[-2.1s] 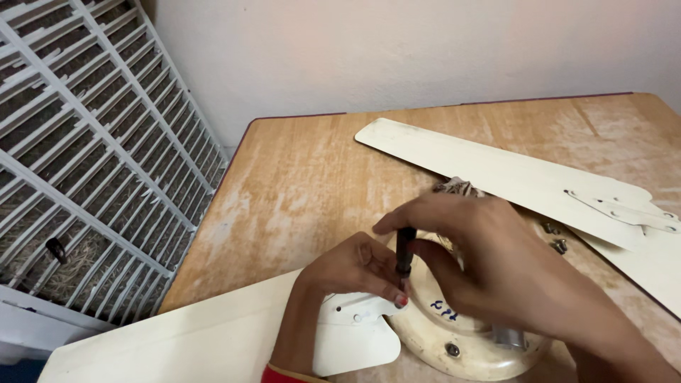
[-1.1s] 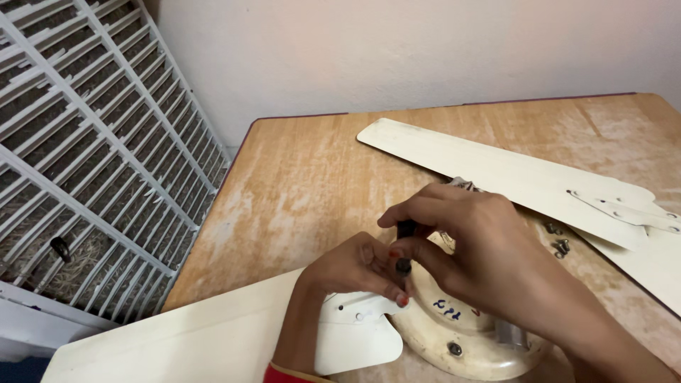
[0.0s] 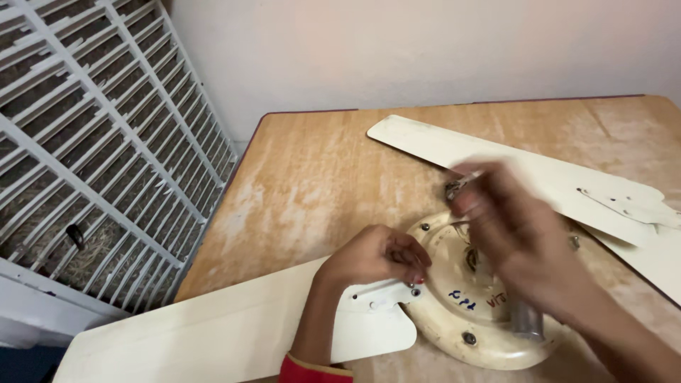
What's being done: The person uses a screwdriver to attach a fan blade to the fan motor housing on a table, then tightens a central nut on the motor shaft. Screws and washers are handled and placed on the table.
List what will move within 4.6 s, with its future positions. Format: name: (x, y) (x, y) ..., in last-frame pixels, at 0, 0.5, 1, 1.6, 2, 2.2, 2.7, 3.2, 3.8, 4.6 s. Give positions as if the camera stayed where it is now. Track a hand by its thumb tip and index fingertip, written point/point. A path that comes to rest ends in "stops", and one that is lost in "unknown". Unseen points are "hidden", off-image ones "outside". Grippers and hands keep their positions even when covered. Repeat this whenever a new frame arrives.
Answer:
black-handled screwdriver: (488, 256) (526, 278) (518, 264) (540, 265) (562, 270) (565, 275) (574, 189) outside outside outside
cream fan blade: (239, 324) (239, 324) (239, 324) (239, 324) (239, 324) (239, 324) (237, 330) (239, 326) (255, 305) (330, 101)
small metal screw: hidden hidden hidden hidden (419, 256) (421, 254) (529, 199) hidden hidden hidden
left hand: (416, 280)/(425, 267) (411, 272)/(420, 262) (406, 265)/(404, 254) (409, 255)/(411, 235) (415, 247)/(411, 231) (419, 247)/(413, 232) (397, 228)/(366, 253) (399, 231)/(374, 255) (407, 230)/(384, 252) (560, 117)/(546, 113)
right hand: (465, 203)/(450, 178) (425, 285)/(417, 270) (429, 281)/(409, 264) (427, 277)/(410, 252) (435, 271)/(426, 251) (437, 270)/(424, 247) (540, 209)/(544, 193) (557, 241)/(565, 230) (560, 231)/(572, 223) (569, 191)/(574, 175)

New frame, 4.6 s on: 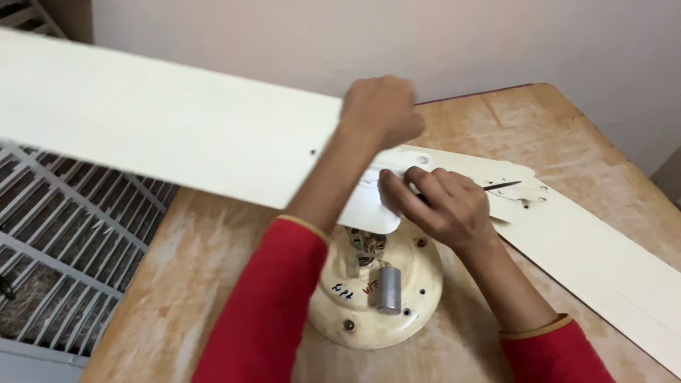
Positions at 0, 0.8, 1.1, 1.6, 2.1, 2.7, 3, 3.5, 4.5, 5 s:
black-handled screwdriver: (486, 188) (561, 180) (566, 185) (565, 191) (564, 207) (574, 206) (570, 208) (520, 242) (473, 211) (451, 197)
cream fan blade: (186, 130) (350, 128) (371, 146) (382, 157) (382, 162) (386, 159) (384, 164) stops
round cream fan motor housing: (372, 279) (372, 279) (372, 279) (372, 279) (372, 279) (372, 279) (372, 279) (372, 277) (350, 282) (343, 273)
left hand: (403, 118)/(397, 115) (491, 132)/(449, 140) (489, 174)/(469, 139) (433, 181)/(472, 136) (440, 204)/(451, 182) (426, 188)/(425, 169) (370, 187)/(376, 171) (352, 238)/(359, 216) (329, 238)/(340, 222) (327, 223)/(336, 227)
right hand: (395, 180)/(386, 168) (469, 151)/(474, 158) (479, 160)/(477, 151) (492, 166)/(489, 160) (502, 180)/(502, 179) (508, 175)/(501, 166) (517, 154)/(506, 130) (393, 244)/(417, 228) (364, 248)/(399, 261) (426, 205)/(440, 189)

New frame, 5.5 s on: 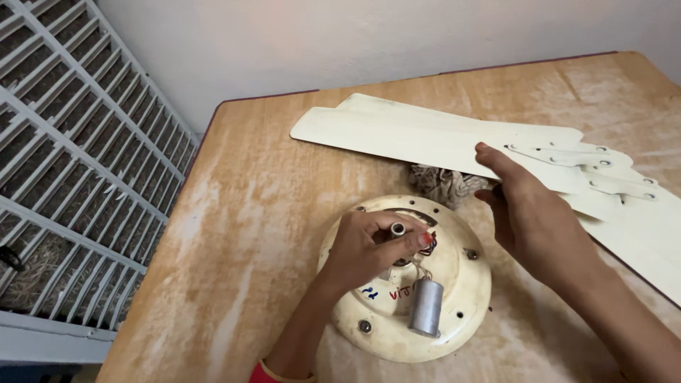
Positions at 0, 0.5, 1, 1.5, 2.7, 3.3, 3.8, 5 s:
black-handled screwdriver: (498, 191) (496, 198) (498, 180) (469, 183) (476, 233) (499, 236) (472, 224) (493, 214)
round cream fan motor housing: (405, 278) (405, 276) (403, 273) (404, 277) (404, 278) (404, 273) (401, 267) (397, 245)
left hand: (425, 238)/(427, 231) (423, 243)/(427, 223) (410, 236)/(406, 215) (397, 230)/(408, 212) (390, 272)/(398, 206) (393, 256)/(388, 224) (400, 238)/(378, 225) (405, 220)/(381, 213)
right hand: (492, 200)/(489, 158) (488, 202)/(477, 175) (506, 201)/(514, 174) (500, 191)/(494, 199) (453, 246)/(463, 221) (477, 259)/(511, 262) (448, 284)/(471, 225) (479, 250)/(491, 211)

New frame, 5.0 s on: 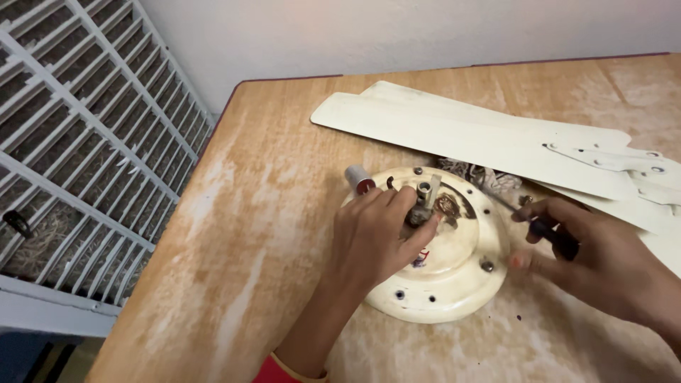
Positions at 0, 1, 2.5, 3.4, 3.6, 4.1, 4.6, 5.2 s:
black-handled screwdriver: (528, 219) (494, 245) (492, 250) (489, 257) (489, 252) (476, 243) (478, 249) (482, 238)
left hand: (435, 218)/(409, 209) (421, 215)/(418, 178) (424, 216)/(415, 183) (421, 217)/(422, 185) (421, 218)/(421, 180) (423, 216)/(418, 178) (425, 218)/(421, 180) (420, 220)/(434, 180)
right hand: (509, 257)/(524, 216) (507, 270)/(500, 242) (507, 274)/(508, 255) (492, 275)/(491, 266) (499, 274)/(489, 247) (482, 281)/(485, 240) (489, 277)/(482, 239) (502, 268)/(493, 235)

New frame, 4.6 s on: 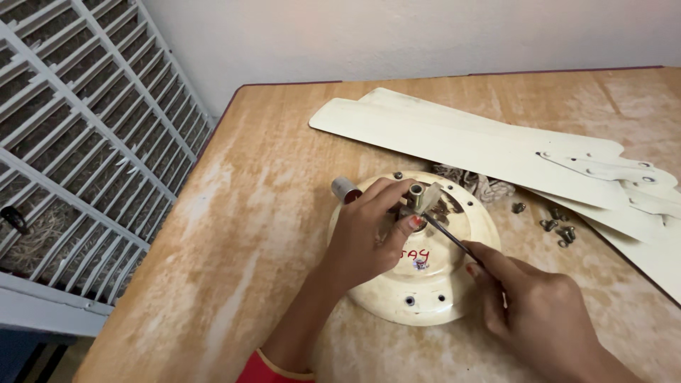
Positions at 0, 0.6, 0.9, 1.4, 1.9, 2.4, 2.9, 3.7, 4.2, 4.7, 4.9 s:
black-handled screwdriver: (468, 252) (470, 241) (477, 252) (478, 255) (479, 257) (478, 256) (475, 255) (471, 252) (481, 249) stops
left hand: (415, 221)/(411, 183) (410, 222)/(424, 183) (410, 221)/(421, 181) (407, 223)/(422, 182) (404, 223)/(423, 180) (406, 223)/(422, 181) (408, 223)/(422, 182) (415, 221)/(404, 166) (413, 224)/(408, 183) stops
right hand: (478, 280)/(471, 243) (490, 271)/(481, 239) (483, 271)/(491, 250) (479, 271)/(485, 249) (482, 268)/(489, 251) (479, 267)/(489, 252) (479, 268)/(487, 251) (477, 271)/(484, 248) (493, 283)/(483, 249) (496, 280)/(483, 247) (494, 276)/(485, 249)

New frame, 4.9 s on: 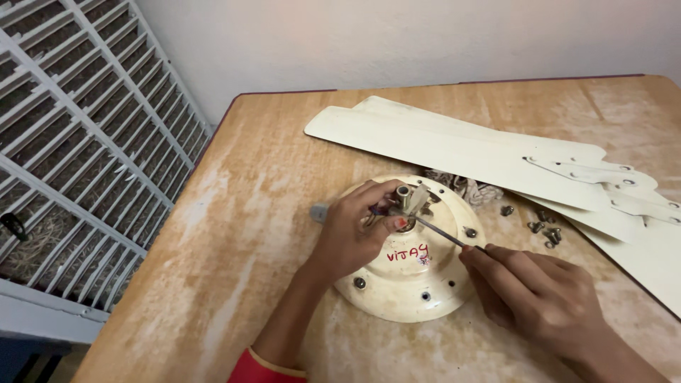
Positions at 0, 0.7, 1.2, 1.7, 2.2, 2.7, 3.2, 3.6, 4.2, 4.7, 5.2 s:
right hand: (481, 274)/(471, 248) (474, 270)/(471, 255) (473, 273)/(469, 256) (476, 286)/(462, 258) (468, 270)/(467, 253) (459, 263)/(468, 253) (460, 268)/(481, 257) (460, 269)/(479, 259) (476, 280)/(466, 253) (469, 274)/(477, 250) (458, 268)/(476, 255)

